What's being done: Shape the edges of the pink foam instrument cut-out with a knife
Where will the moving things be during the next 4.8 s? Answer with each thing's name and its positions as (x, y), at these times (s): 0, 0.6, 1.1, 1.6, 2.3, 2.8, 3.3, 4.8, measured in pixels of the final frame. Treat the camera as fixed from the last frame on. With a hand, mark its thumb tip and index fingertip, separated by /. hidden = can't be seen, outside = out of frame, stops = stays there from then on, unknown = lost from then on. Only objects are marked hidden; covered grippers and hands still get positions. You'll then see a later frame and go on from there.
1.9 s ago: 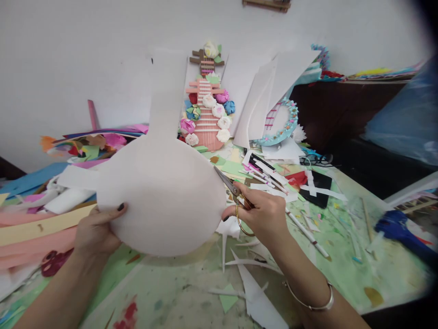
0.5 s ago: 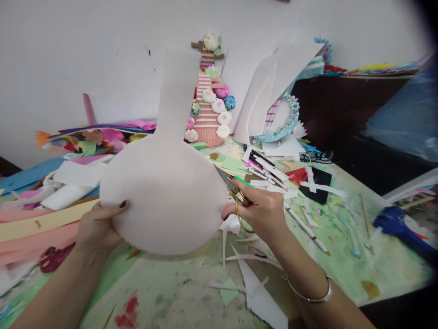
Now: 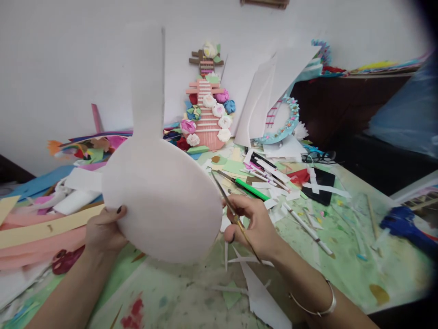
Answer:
pale pink foam instrument cut-out: (160, 190) (156, 191) (157, 192) (160, 195) (165, 201) (175, 211) (177, 208) (167, 185)
gold-handled scissors: (234, 216) (231, 217) (232, 212) (233, 215) (237, 209) (233, 214) (246, 195) (242, 194)
left hand: (131, 205)/(127, 189) (131, 205)/(126, 189) (130, 206)/(125, 191) (133, 208)/(128, 191) (134, 211)/(132, 193) (140, 216)/(140, 194) (142, 210)/(142, 190) (144, 201)/(143, 185)
right hand: (211, 232)/(222, 216) (202, 239)/(219, 227) (207, 227)/(221, 225) (213, 234)/(219, 235) (219, 218)/(222, 222) (212, 229)/(231, 237) (232, 192)/(230, 205) (226, 192)/(235, 207)

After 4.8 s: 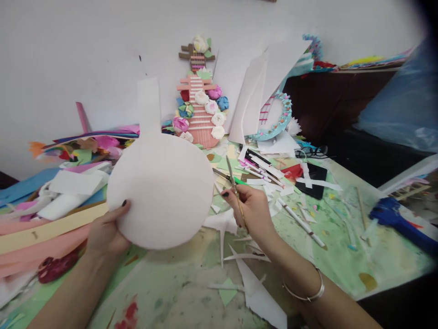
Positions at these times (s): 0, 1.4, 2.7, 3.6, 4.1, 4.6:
pale pink foam instrument cut-out: (160, 185) (156, 170) (152, 175) (158, 176) (162, 172) (159, 172)
gold-handled scissors: (235, 191) (223, 204) (236, 180) (251, 179) stops
left hand: (135, 202)/(134, 186) (166, 215)/(151, 190) (104, 192)/(111, 179) (120, 203)/(121, 183) (128, 199)/(128, 184) (127, 198)/(125, 184)
right hand: (220, 189)/(229, 204) (210, 199)/(221, 202) (232, 189)/(232, 179) (245, 182)/(250, 177) (246, 184)/(247, 179) unknown

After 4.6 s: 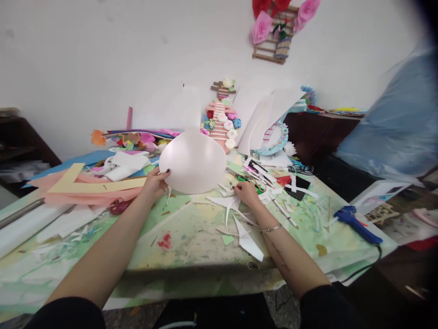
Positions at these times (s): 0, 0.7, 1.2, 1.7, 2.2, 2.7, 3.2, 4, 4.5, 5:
pale pink foam instrument cut-out: (192, 160) (192, 154) (195, 155) (194, 147) (195, 153) (204, 152) (209, 153) (216, 156) stops
green utility knife: (244, 180) (244, 180) (242, 173) (254, 157) (217, 169) (221, 169) (231, 170) (238, 168) stops
left hand: (173, 171)/(170, 164) (173, 167)/(170, 160) (168, 165)/(169, 156) (180, 174)/(178, 160) (194, 171)/(195, 168) (206, 170)/(206, 165) unknown

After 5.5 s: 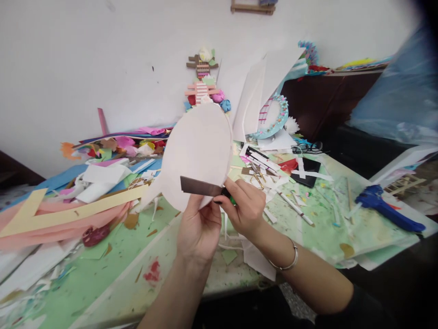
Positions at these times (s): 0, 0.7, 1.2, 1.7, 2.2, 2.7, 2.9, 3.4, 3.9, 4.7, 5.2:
pale pink foam instrument cut-out: (196, 156) (197, 160) (197, 164) (194, 164) (188, 163) (196, 167) (195, 168) (190, 172) (184, 174) (178, 180) (177, 178)
green utility knife: (218, 191) (221, 190) (223, 190) (221, 190) (222, 188) (226, 187) (225, 190) (225, 190) (225, 187) stops
left hand: (201, 190)/(199, 174) (197, 195)/(197, 177) (202, 197)/(198, 179) (196, 198)/(195, 179) (191, 198)/(188, 179) (201, 202)/(196, 183) (199, 205)/(195, 185) (192, 208)/(189, 189) (185, 212)/(181, 192) (179, 217)/(176, 198) (181, 214)/(177, 203)
right hand: (218, 197)/(218, 175) (221, 197)/(220, 173) (221, 197)/(220, 177) (221, 197)/(218, 171) (220, 194)/(218, 170) (224, 195)/(223, 169) (224, 197)/(221, 170) (224, 196)/(220, 170) (223, 192)/(219, 169) stops

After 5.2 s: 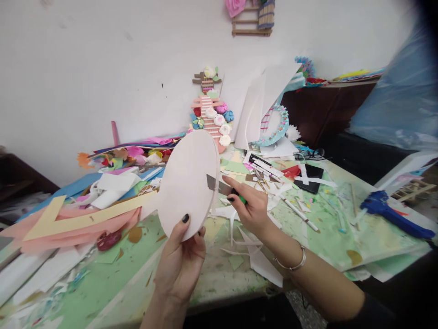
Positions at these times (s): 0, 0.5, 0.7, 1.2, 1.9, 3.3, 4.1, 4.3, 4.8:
pale pink foam instrument cut-out: (188, 185) (186, 192) (185, 196) (196, 192) (197, 188) hidden hidden hidden hidden

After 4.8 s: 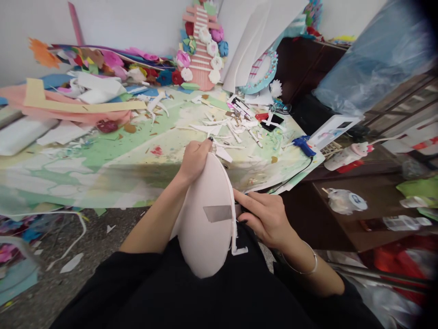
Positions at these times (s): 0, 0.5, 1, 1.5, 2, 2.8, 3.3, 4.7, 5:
green utility knife: (237, 211) (244, 201) (243, 199) (238, 198) (240, 192) (238, 181) (238, 180) (234, 205) (237, 196)
left hand: (212, 140)/(200, 155) (212, 139)/(200, 155) (214, 140)/(202, 157) (216, 143)/(205, 158) (215, 142)/(203, 159) (211, 138)/(211, 154) (202, 144)/(192, 164) (208, 150)/(199, 167) (209, 150)/(199, 168)
right hand: (239, 216)/(227, 190) (243, 204)/(231, 184) (244, 201)/(231, 184) (237, 205)/(227, 186) (239, 195)/(228, 184) (241, 183)/(230, 180) (240, 181)/(232, 181) (234, 210)/(229, 196) (236, 200)/(229, 192)

